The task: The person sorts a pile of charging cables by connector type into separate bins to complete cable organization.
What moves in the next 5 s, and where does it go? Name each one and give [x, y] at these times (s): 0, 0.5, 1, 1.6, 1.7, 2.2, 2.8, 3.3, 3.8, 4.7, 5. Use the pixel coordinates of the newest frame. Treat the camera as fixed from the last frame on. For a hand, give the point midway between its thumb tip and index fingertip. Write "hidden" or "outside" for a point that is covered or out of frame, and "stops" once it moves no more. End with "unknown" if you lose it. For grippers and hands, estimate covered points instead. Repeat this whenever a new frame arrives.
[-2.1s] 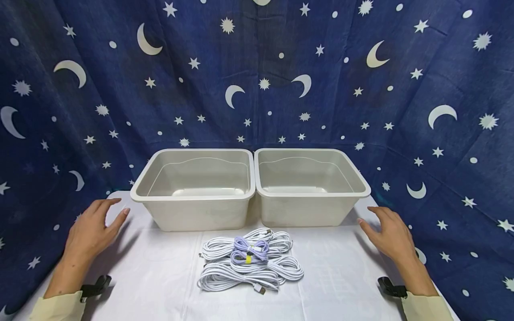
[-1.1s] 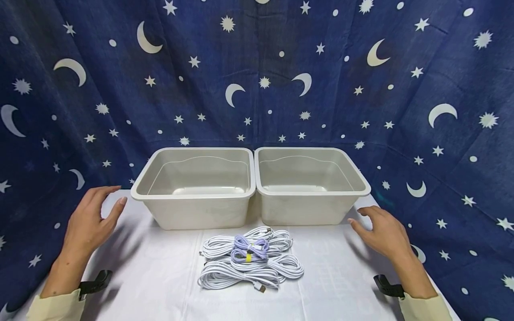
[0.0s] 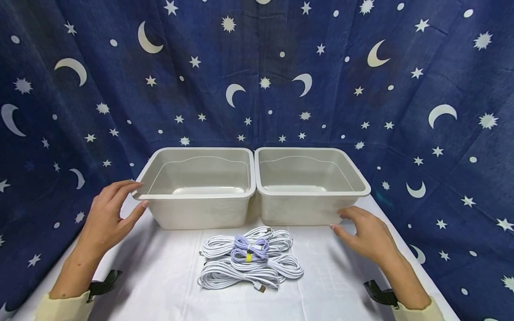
small coiled purple cable: [251, 244] [251, 244] [251, 244] [251, 244] [251, 244] [251, 244] [250, 244] [247, 242] [246, 230] [242, 200] [238, 194]
left hand: [144, 197] [153, 198] [159, 201] stops
right hand: [339, 222] [322, 226] [302, 231] [277, 236] [274, 237] [258, 245] [253, 248] [250, 242] [248, 229] [246, 201] [242, 194]

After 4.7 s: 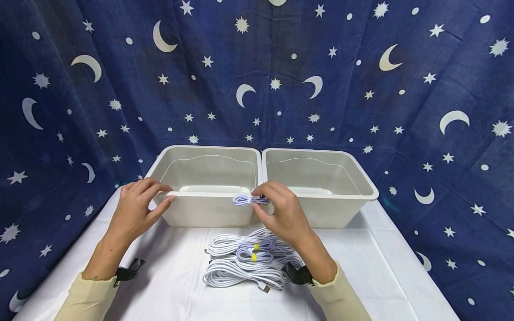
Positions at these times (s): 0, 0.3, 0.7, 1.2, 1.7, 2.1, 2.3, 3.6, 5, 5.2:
small coiled purple cable: [250, 200] [246, 194] [245, 188] [247, 188] [251, 189] hidden hidden hidden hidden hidden
right hand: [254, 201] [250, 194] [248, 188] [247, 187] [246, 187] [249, 194] [249, 197] [252, 229] [259, 262] [260, 262]

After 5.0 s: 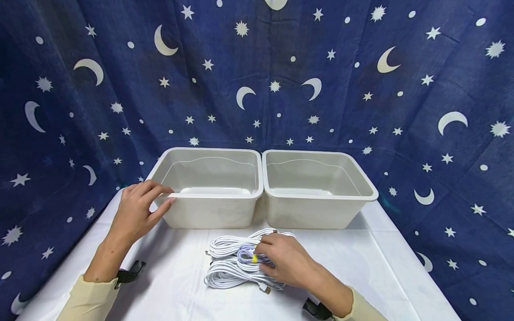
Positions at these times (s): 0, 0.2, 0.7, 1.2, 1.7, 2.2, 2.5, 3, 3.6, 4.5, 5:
coiled purple cable with yellow tie: [255, 259] [255, 259] [256, 257] [255, 256] [256, 246] [255, 233] [256, 224] [250, 211] [249, 198] [248, 189] hidden
right hand: [260, 263] [261, 263] [263, 260] [265, 260] [265, 250] [263, 236] [263, 228] [259, 215] [256, 201] [251, 189] [250, 190]

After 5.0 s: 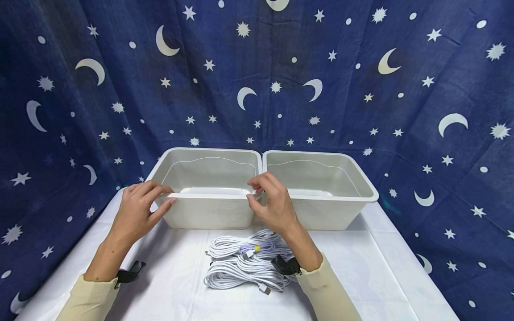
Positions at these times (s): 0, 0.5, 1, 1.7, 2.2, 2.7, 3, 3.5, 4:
right hand: [251, 191] [250, 195] [252, 202] [253, 216] [256, 226] [261, 238] [264, 246] [266, 251] [268, 251]

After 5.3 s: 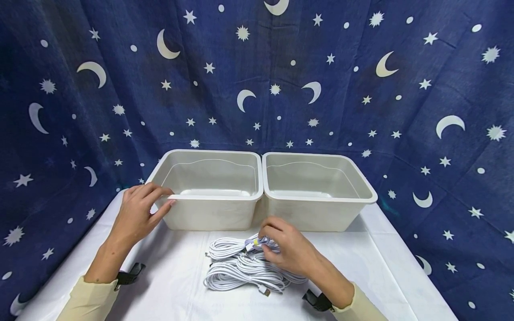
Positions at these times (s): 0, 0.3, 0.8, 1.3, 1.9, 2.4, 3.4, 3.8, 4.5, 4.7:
purple cable with yellow tie and protruding plug: [258, 243] [256, 239] [255, 229] [255, 219] [252, 205] [249, 194] [245, 191] hidden hidden hidden
right hand: [264, 244] [263, 240] [262, 231] [262, 222] [258, 209] [254, 197] [243, 192] [243, 193] [246, 198] [246, 201]

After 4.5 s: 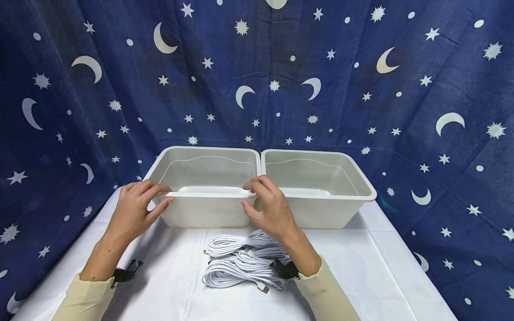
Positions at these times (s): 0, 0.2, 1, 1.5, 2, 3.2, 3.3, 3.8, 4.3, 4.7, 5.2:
left hand: [169, 197] [169, 197] [169, 197] [173, 197] [184, 197] [243, 197] [249, 197] [272, 197] [295, 200] [301, 202] [295, 197]
right hand: [245, 196] [245, 198] [251, 213] [264, 226] [272, 235] [280, 255] [281, 257] [282, 264] [284, 269] stops

